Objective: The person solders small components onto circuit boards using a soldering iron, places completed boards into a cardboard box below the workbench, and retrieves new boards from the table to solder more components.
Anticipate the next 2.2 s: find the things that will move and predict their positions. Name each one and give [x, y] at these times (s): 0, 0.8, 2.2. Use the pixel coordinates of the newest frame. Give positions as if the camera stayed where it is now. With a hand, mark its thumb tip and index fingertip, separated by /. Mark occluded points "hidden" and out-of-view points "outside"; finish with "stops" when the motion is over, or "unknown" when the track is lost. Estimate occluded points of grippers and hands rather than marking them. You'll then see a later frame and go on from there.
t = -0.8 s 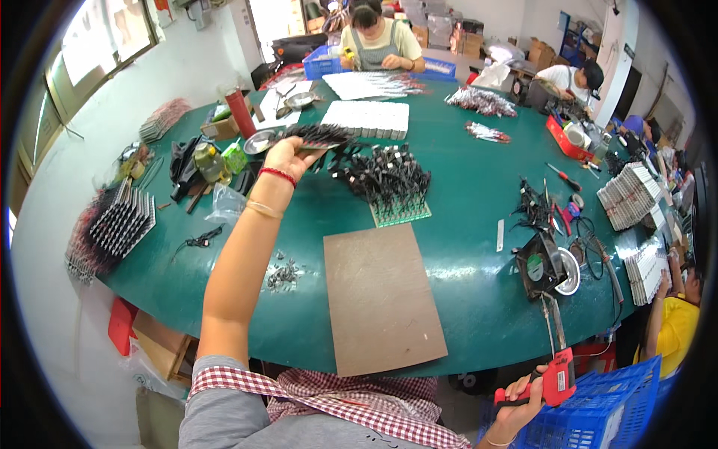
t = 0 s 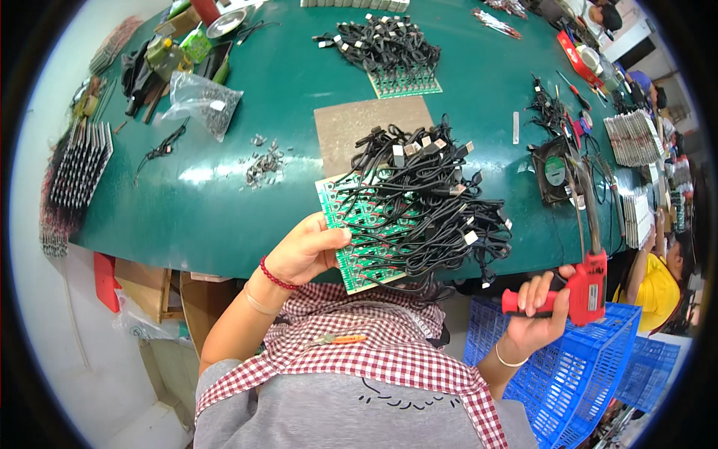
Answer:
green circuit board panel with black cables: [406, 213] [392, 216] [392, 216]
red soldering gun: [585, 286] [524, 206] [435, 260]
left hand: [352, 232]/[371, 214] [273, 179]/[269, 177] [379, 289]/[380, 288]
right hand: [571, 291]/[566, 265] [512, 223]/[498, 203] [394, 290]/[403, 269]

